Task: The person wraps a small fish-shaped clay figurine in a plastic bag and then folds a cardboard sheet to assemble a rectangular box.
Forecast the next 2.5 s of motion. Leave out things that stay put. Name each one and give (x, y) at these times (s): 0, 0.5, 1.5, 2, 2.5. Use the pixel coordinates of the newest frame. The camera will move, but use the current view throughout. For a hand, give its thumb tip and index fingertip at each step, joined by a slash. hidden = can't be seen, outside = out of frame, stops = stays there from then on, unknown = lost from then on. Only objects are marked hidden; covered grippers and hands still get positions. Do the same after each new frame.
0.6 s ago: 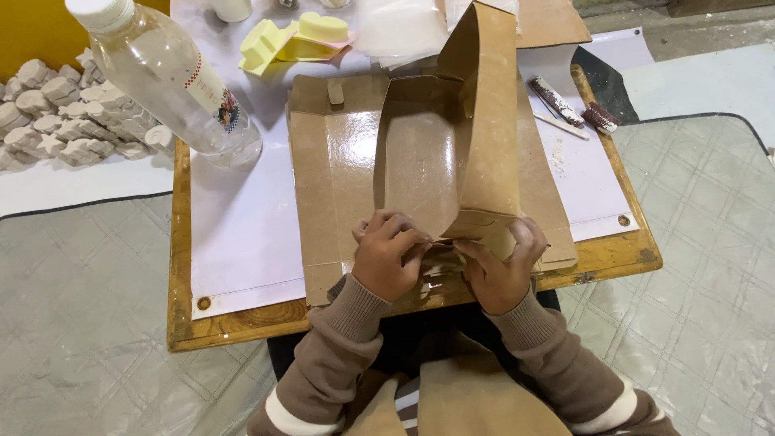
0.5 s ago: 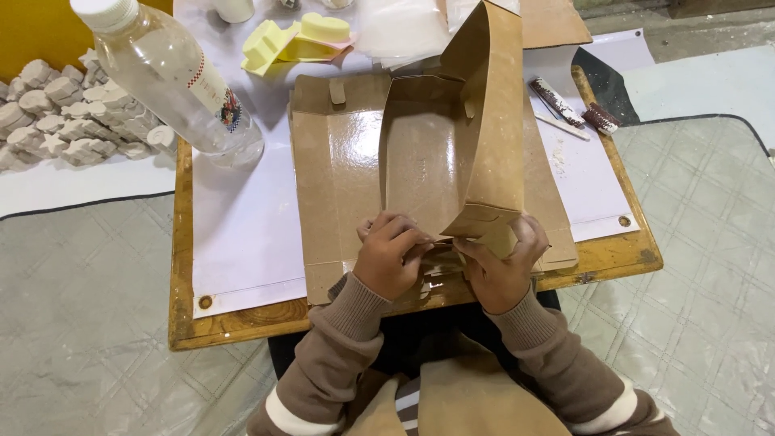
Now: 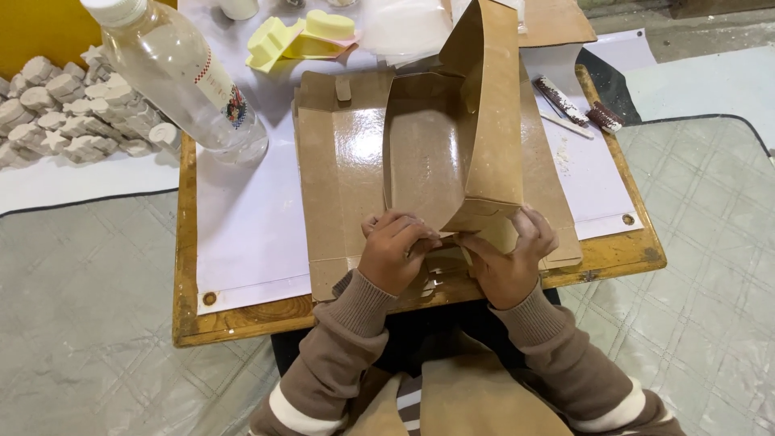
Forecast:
brown cardboard box: (458, 143) (459, 140) (437, 142) (417, 114) (412, 126)
left hand: (434, 236)/(433, 239) (444, 239)/(440, 237) (363, 179)/(343, 146) (337, 132)/(333, 116) (331, 140)/(321, 112)
right hand: (466, 231)/(465, 241) (459, 231)/(460, 226) (529, 163)/(522, 146) (489, 126)/(509, 86) (491, 106)/(473, 109)

